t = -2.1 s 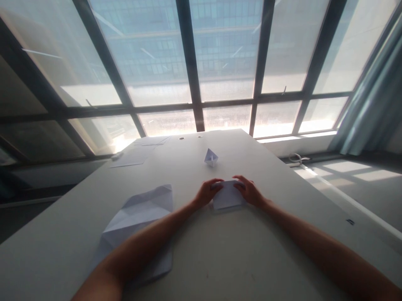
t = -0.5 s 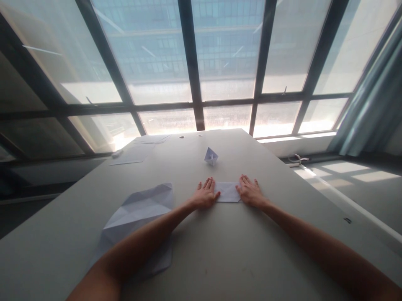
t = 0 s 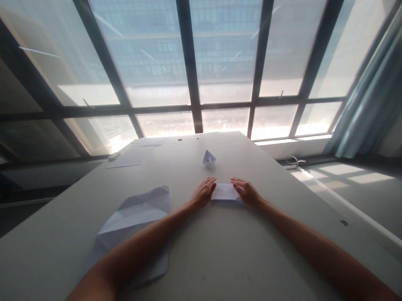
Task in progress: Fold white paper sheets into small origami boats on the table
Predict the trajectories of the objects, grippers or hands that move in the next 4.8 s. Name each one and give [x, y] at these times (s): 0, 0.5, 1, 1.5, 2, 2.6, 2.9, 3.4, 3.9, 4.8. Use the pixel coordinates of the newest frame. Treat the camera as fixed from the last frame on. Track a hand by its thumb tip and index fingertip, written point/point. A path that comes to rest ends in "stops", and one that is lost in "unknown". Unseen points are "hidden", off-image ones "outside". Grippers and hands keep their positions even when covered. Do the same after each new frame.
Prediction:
left hand: [216, 184]/[217, 179] [223, 201]/[225, 186] [214, 183]/[211, 170] [223, 199]/[230, 191] [220, 193]/[222, 193] [225, 200]/[222, 184] [225, 200]/[222, 185] [224, 199]/[222, 183] [222, 195]/[223, 186] unknown
right hand: [233, 185]/[229, 182] [229, 203]/[222, 189] [234, 184]/[232, 190] [244, 182]/[243, 172] [229, 197]/[222, 193] [236, 187]/[236, 178] [236, 188]/[235, 177] [236, 184]/[231, 175] unknown

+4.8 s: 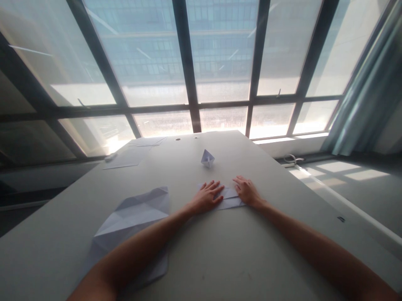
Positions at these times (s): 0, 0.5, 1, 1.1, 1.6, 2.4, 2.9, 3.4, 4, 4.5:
right hand: [236, 186]/[232, 179] [228, 198]/[219, 196] [231, 184]/[235, 195] [231, 184]/[232, 190] [228, 194]/[222, 187] [229, 196]/[223, 196] [228, 196]/[221, 192] [231, 189]/[226, 185] [229, 196]/[220, 191] [229, 193]/[222, 186]

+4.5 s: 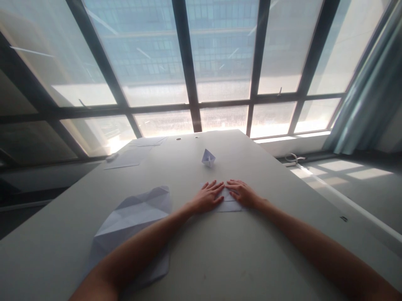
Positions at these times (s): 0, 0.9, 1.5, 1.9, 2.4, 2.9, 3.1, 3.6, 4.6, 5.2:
right hand: [230, 192]/[223, 186] [228, 201]/[218, 196] [226, 199]/[220, 189] [230, 192]/[225, 182] [233, 189]/[227, 180] [232, 189]/[229, 178] [232, 189]/[230, 179] [230, 189]/[230, 181] [226, 194]/[228, 181] [230, 192]/[225, 184]

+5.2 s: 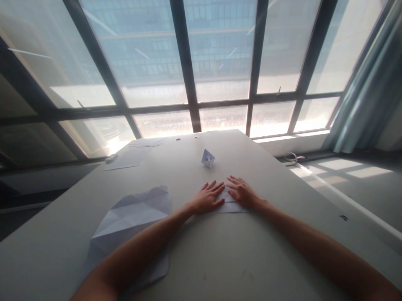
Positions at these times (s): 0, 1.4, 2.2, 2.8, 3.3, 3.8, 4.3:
right hand: [230, 192]/[225, 184] [231, 192]/[225, 185] [230, 193]/[222, 186] [229, 191]/[223, 184] [228, 193]/[221, 185] [235, 203]/[227, 189] [235, 217]/[227, 190]

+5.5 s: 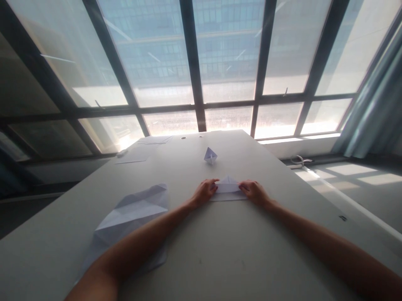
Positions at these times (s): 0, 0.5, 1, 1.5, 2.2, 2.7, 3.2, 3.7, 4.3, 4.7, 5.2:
left hand: [218, 187]/[221, 182] [220, 193]/[229, 190] [228, 203]/[232, 186] unknown

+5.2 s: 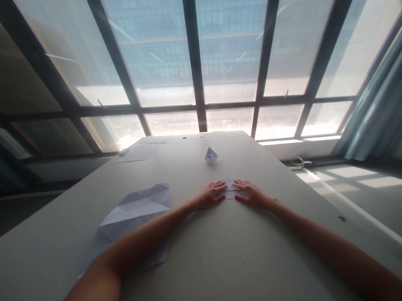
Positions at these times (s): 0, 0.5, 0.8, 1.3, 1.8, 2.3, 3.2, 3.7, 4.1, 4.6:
white paper sheet folded into a hat shape: [230, 188] [230, 188] [230, 184] [230, 183] [230, 185] [230, 175] [229, 180] stops
left hand: [225, 197]/[229, 186] [225, 195]/[227, 187] [223, 187]/[225, 187] [217, 179]/[217, 177] [217, 179]/[217, 176] [215, 177]/[217, 177] [227, 199]/[231, 184] [227, 196]/[229, 184] [225, 193]/[225, 182] [228, 200]/[234, 186]
right hand: [236, 197]/[231, 184] [237, 193]/[232, 187] [238, 186]/[236, 187] [243, 178]/[243, 177] [243, 178]/[243, 176] [246, 178]/[243, 180] [231, 197]/[225, 185] [234, 191]/[236, 182] [239, 188]/[241, 180] [230, 199]/[228, 185]

